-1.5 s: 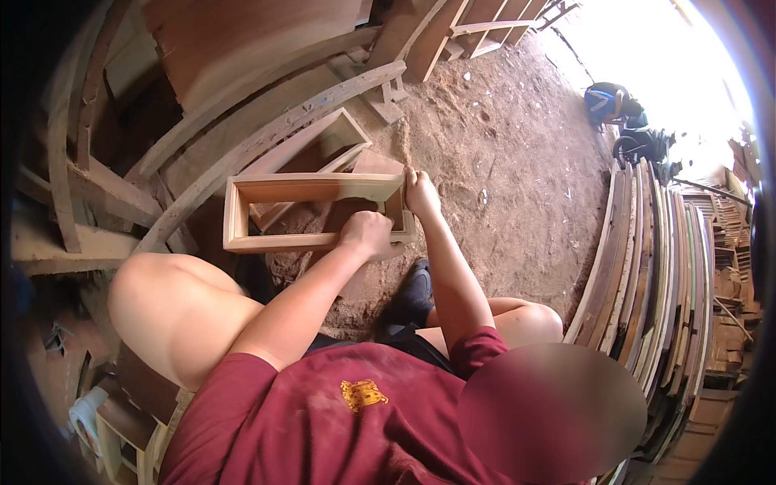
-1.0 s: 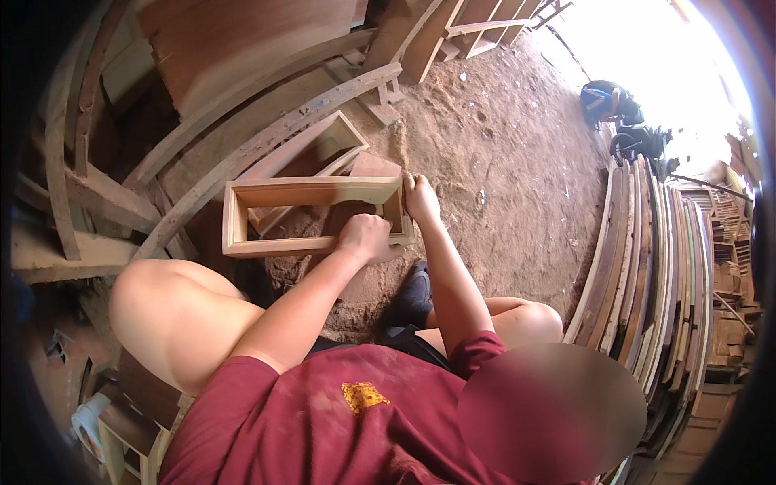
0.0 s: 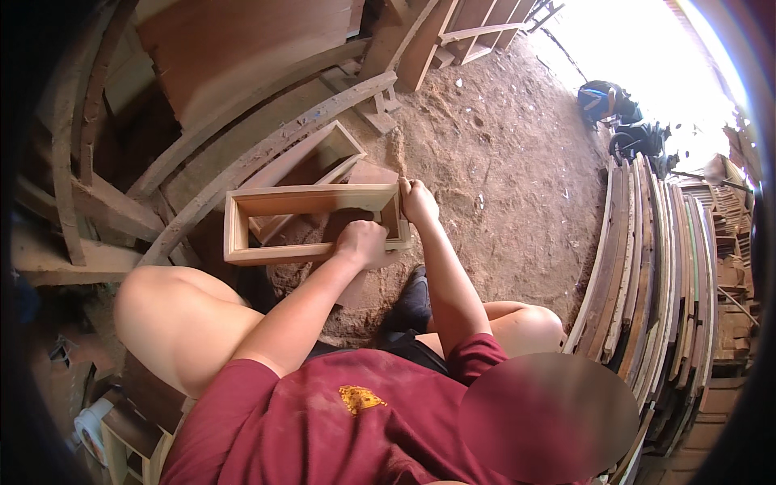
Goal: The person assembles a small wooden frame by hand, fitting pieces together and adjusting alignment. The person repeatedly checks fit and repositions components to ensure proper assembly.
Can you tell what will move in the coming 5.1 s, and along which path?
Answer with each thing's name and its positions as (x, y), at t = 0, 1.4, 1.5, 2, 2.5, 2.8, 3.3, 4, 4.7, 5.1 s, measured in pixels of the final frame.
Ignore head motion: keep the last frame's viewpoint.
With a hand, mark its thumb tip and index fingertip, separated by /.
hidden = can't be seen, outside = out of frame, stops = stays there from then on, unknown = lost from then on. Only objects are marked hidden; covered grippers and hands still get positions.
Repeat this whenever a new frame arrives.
folded piece of sandpaper: (404, 187) (401, 192) (400, 194) (407, 224) (405, 238) (404, 232) (406, 240) (432, 237) (424, 236) (404, 238)
right hand: (404, 178)/(412, 191) (400, 184)/(412, 196) (398, 186)/(411, 197) (405, 218)/(414, 223) (401, 232)/(412, 239) (403, 227)/(413, 237) (403, 233)/(415, 240) (429, 236)/(434, 234) (424, 221)/(414, 227) (399, 236)/(410, 242)

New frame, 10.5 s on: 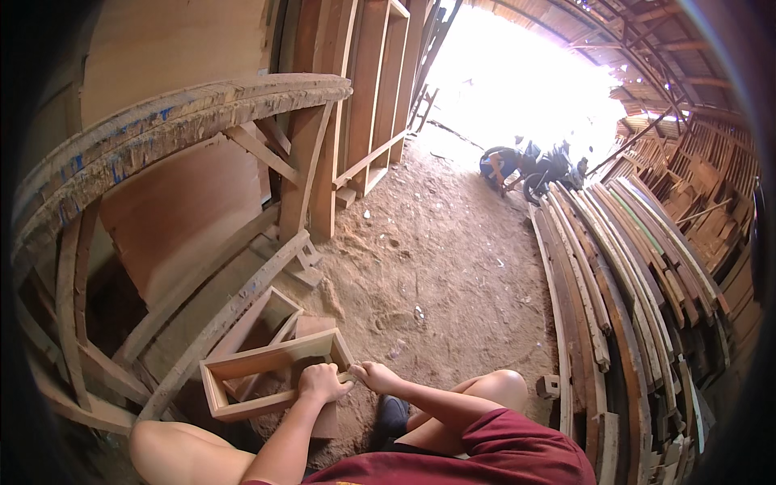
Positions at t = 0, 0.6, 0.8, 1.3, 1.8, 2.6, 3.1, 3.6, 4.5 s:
right hand: (350, 367)/(360, 374) (349, 365)/(350, 361) (351, 365)/(352, 363) (352, 369)/(355, 368) (352, 369)/(359, 369) (355, 369)/(366, 374) (351, 364)/(357, 370) stops

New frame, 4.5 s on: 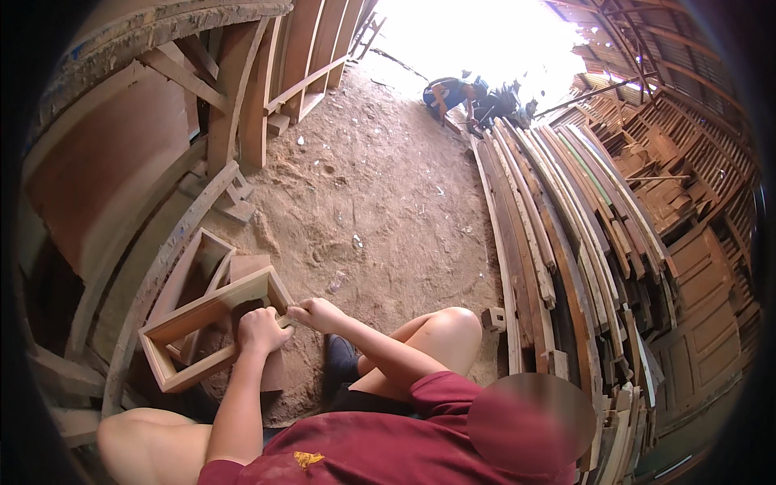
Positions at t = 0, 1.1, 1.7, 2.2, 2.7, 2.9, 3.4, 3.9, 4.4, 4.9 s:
folded piece of sandpaper: (295, 313) (301, 308) (302, 309) (285, 269) (275, 272) (275, 279) (277, 277) (282, 279) (290, 279) (287, 274)
right hand: (290, 310)/(303, 315) (297, 311)/(304, 312) (300, 306)/(309, 312) (286, 274)/(286, 262) (274, 268)/(282, 268) (277, 268)/(283, 273) (277, 267)/(284, 272) stops

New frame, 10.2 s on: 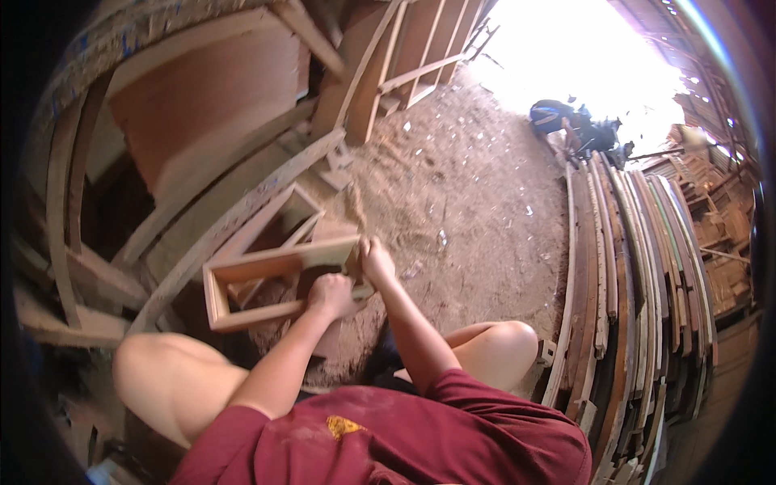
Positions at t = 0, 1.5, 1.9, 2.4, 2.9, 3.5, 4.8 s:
folded piece of sandpaper: (361, 250) (387, 242) (395, 258) (360, 262) (356, 264) (358, 259) (356, 257)
right hand: (362, 238)/(369, 244) (392, 218)/(385, 226) (395, 244)/(389, 238) (364, 263)/(366, 246) (361, 263)/(365, 245) (361, 252)/(363, 244) (356, 250)/(364, 233)

